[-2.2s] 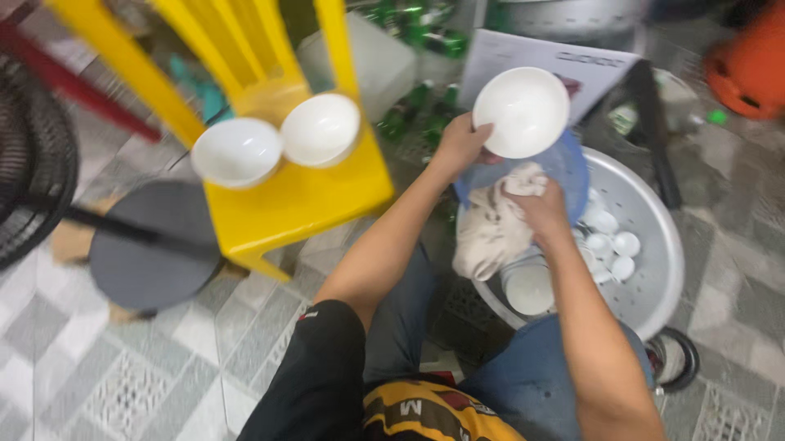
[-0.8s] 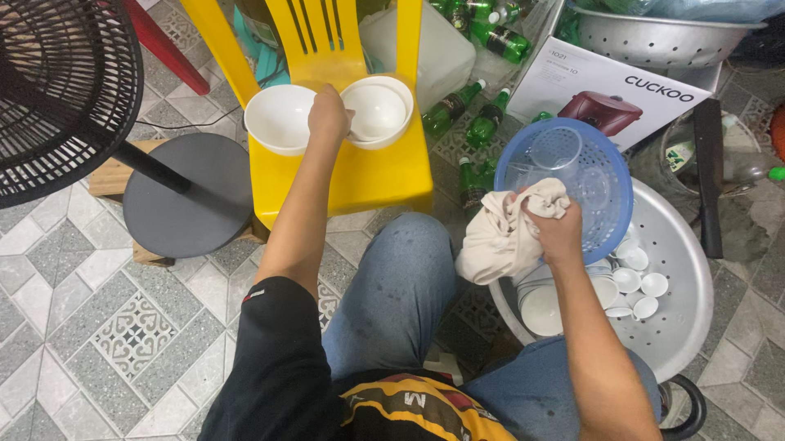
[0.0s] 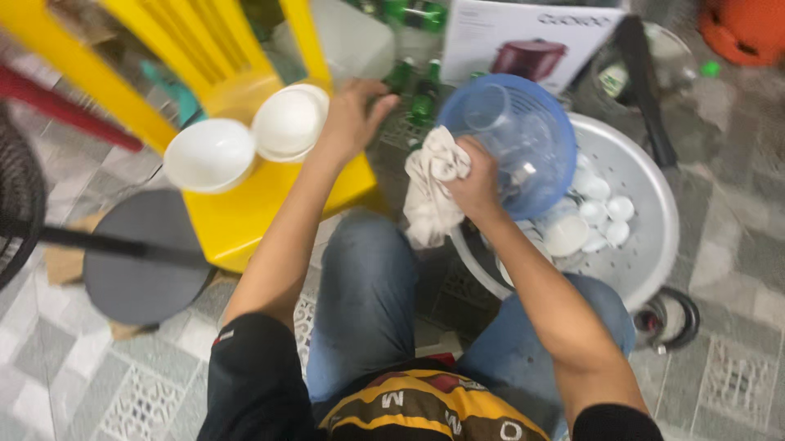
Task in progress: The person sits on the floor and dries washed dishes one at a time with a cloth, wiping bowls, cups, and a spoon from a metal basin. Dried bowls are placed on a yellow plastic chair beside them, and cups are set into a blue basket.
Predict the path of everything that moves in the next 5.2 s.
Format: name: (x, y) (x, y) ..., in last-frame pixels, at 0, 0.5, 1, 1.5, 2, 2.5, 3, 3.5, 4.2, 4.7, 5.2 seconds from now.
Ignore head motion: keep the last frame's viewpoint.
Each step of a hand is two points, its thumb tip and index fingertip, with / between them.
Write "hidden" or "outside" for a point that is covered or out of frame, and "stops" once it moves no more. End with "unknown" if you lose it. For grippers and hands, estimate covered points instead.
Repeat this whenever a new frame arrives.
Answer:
small white bowl: (508, 269) (508, 269) (508, 269) (511, 266) (515, 259) (523, 146) (436, 103) (414, 120) (400, 99) (405, 94) (404, 104)
off-white drying cloth: (433, 184) (569, 142) (632, 231) (630, 241) (621, 237) (612, 183) (443, 186) (472, 154) (428, 126) (430, 137) (427, 128)
left hand: (399, 98)/(389, 81) (543, 150)/(567, 99) (588, 222)/(595, 207) (532, 256)/(532, 256) (532, 248)/(535, 243) (488, 145)/(494, 113) (409, 91)/(408, 77) (397, 96)/(401, 91) (390, 105)/(386, 71) (399, 104)/(388, 75) (388, 115)/(394, 79)
right hand: (436, 166)/(449, 151) (564, 131)/(609, 96) (641, 205)/(694, 172) (633, 216)/(667, 190) (623, 217)/(650, 184) (622, 149)/(656, 130) (431, 171)/(416, 143) (468, 156)/(448, 129) (433, 79)/(442, 67) (439, 89)/(451, 77) (434, 96)/(438, 79)

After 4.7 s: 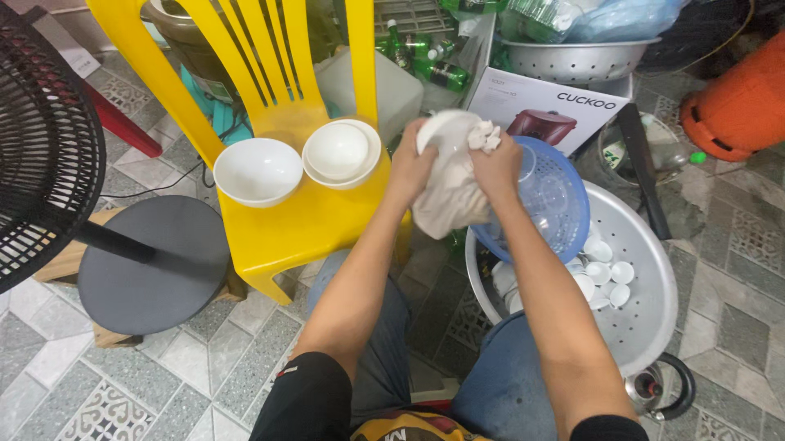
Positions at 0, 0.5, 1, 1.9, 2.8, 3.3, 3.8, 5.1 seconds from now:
small white bowl: (446, 140) (447, 148) (461, 140) (458, 137) (459, 142) (477, 134) (467, 138) (464, 135)
off-white drying cloth: (454, 181) (459, 173) (457, 196) (461, 191) (473, 186) (473, 178) (487, 187) (509, 182)
left hand: (432, 147)/(425, 120) (423, 156)/(434, 125) (439, 150)/(437, 116) (437, 147)/(433, 114) (433, 143)/(437, 113) (453, 126)/(454, 111) (446, 126)/(445, 104) (430, 125)/(446, 122)
right hand: (469, 139)/(481, 130) (468, 145)/(475, 131) (476, 149)/(485, 144) (477, 147)/(486, 142) (487, 148)/(503, 135) (473, 166)/(489, 149) (459, 192)/(451, 176) (514, 156)/(527, 136)

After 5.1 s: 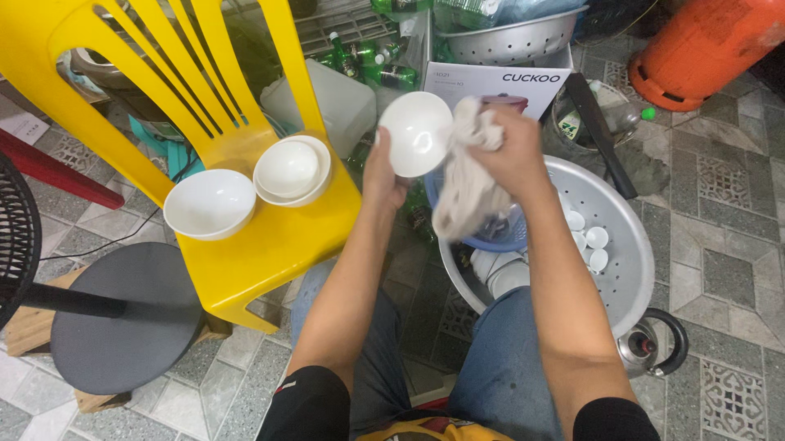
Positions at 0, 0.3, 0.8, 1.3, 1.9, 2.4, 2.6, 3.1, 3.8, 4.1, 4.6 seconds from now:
small white bowl: (416, 134) (415, 145) (411, 143) (406, 140) (419, 192) (415, 179) (414, 155) (425, 157) (413, 143) (430, 143) (418, 154)
off-white drying cloth: (466, 172) (440, 149) (415, 142) (445, 170) (468, 197) (439, 186) (438, 177) (458, 167) (433, 180) (459, 174) (456, 146)
left hand: (383, 130)/(399, 124) (400, 139)/(415, 139) (405, 138)/(423, 129) (392, 151)/(389, 131) (411, 165)/(408, 156) (408, 162)/(413, 140) (396, 151)/(401, 123) (399, 165)/(401, 141) (391, 153)/(391, 118) (404, 160)/(400, 119) (404, 162)/(412, 130)
right hand: (466, 145)/(474, 123) (426, 158)/(435, 124) (386, 186)/(376, 164) (446, 140)/(454, 113) (448, 155)/(449, 139) (440, 155)/(438, 132) (443, 146)/(447, 131) (446, 153)/(452, 133) (443, 139)/(453, 124) (462, 139)/(472, 118) (433, 153)/(434, 134)

